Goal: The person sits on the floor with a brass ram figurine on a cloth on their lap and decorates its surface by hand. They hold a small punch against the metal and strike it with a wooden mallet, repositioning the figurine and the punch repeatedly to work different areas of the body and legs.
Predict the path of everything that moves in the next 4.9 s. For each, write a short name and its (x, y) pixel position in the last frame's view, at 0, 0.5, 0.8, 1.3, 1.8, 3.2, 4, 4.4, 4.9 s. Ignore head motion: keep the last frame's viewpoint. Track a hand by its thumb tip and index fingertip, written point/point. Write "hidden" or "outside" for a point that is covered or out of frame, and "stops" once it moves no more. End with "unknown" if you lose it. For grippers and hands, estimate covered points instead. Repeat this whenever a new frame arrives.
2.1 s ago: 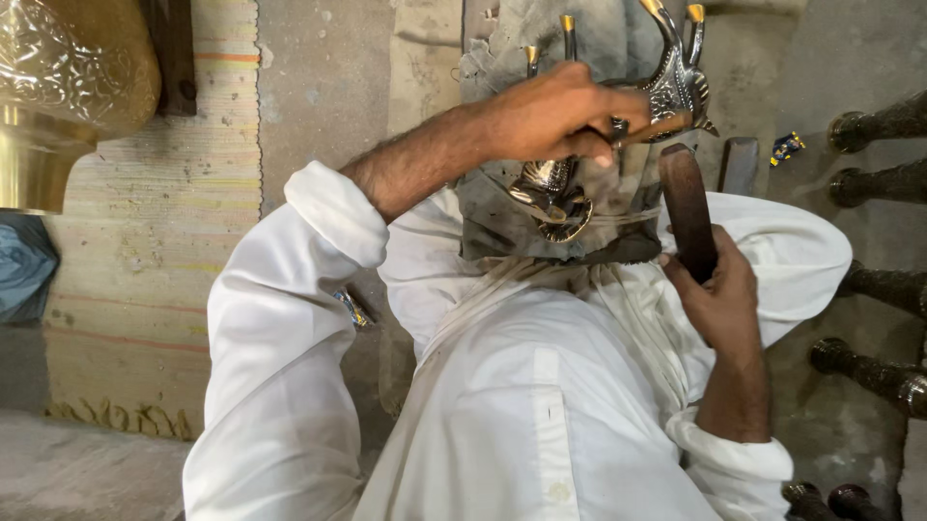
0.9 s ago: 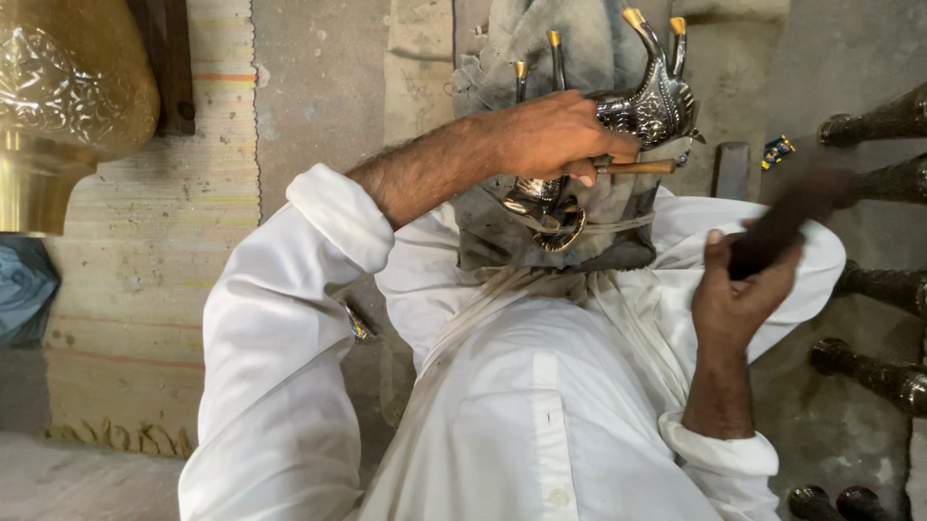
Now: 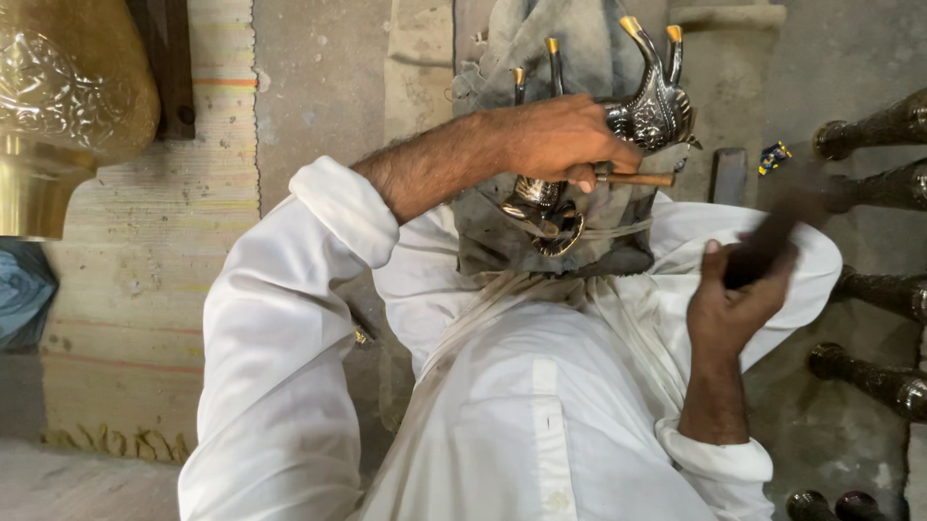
dark wooden mallet bar: (772, 232) (751, 231) (707, 224) (735, 229) (765, 241) (772, 227) (697, 221) (704, 217) (709, 194)
small punch with brown handle: (630, 178) (632, 172) (633, 175) (632, 179) (628, 180) (625, 173) (628, 165) (630, 141) (556, 117)
left hand: (602, 200)/(615, 168) (595, 195)/(617, 162) (601, 195)/(619, 166) (602, 198)/(611, 168) (600, 207)/(607, 168) (591, 191)/(612, 164) (598, 190)/(612, 157) (603, 168)/(622, 140) (564, 154)/(554, 113)
right hand: (705, 245)/(732, 240) (684, 243)/(714, 228) (687, 249)/(720, 234) (694, 247)/(727, 235) (696, 243)/(723, 240) (704, 249)/(741, 225) (664, 254)/(693, 235) (681, 254)/(712, 229) (672, 233)/(687, 211)

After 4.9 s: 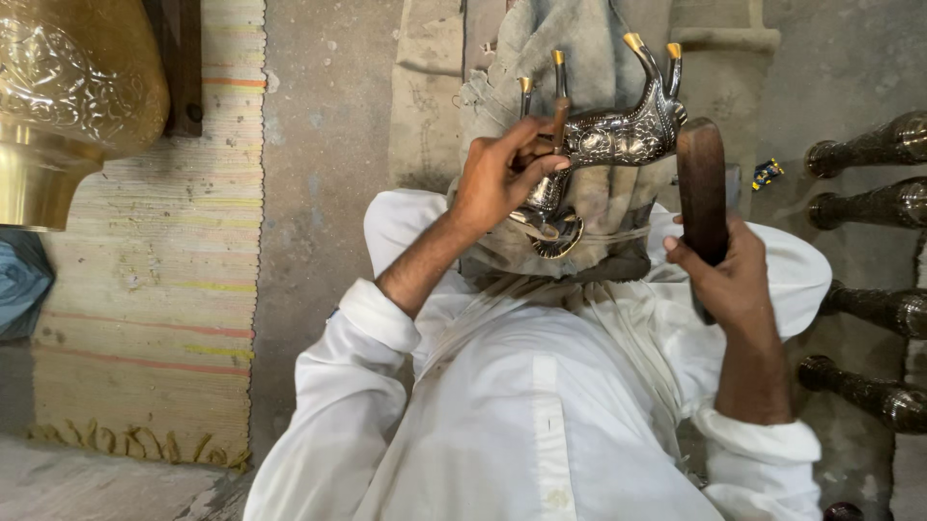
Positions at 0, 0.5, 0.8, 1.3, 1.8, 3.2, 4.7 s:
dark wooden mallet bar: (704, 207) (695, 155) (689, 128) (701, 93) (707, 75) (712, 49) (717, 67)
small punch with brown handle: (559, 127) (535, 146) (537, 154) (540, 155) (547, 146) (550, 138) (556, 146)
left hand: (565, 163)/(557, 123) (557, 164)/(539, 133) (551, 169)/(533, 147) (554, 167)/(537, 152) (560, 168)/(544, 143) (555, 163)/(544, 128) (555, 171)/(552, 141)
right hand: (668, 243)/(683, 223) (677, 193)/(712, 181) (696, 137)/(720, 126) (751, 92)/(738, 77) (757, 101)/(744, 67) (727, 74)/(733, 52) (759, 75)/(762, 58)

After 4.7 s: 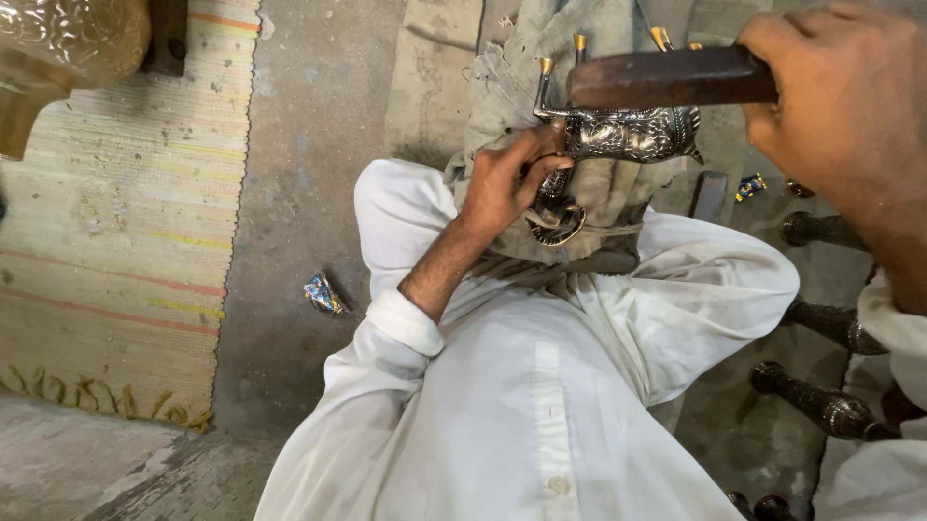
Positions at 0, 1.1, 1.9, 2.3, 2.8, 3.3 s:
dark wooden mallet bar: (724, 75) (713, 89) (770, 34) (729, 75) (700, 107) (729, 80)
right hand: (762, 88)/(769, 71) (758, 102)/(752, 64) (780, 104)/(773, 78) (751, 98)/(765, 76) (762, 116)/(754, 88) (751, 116)/(754, 86)

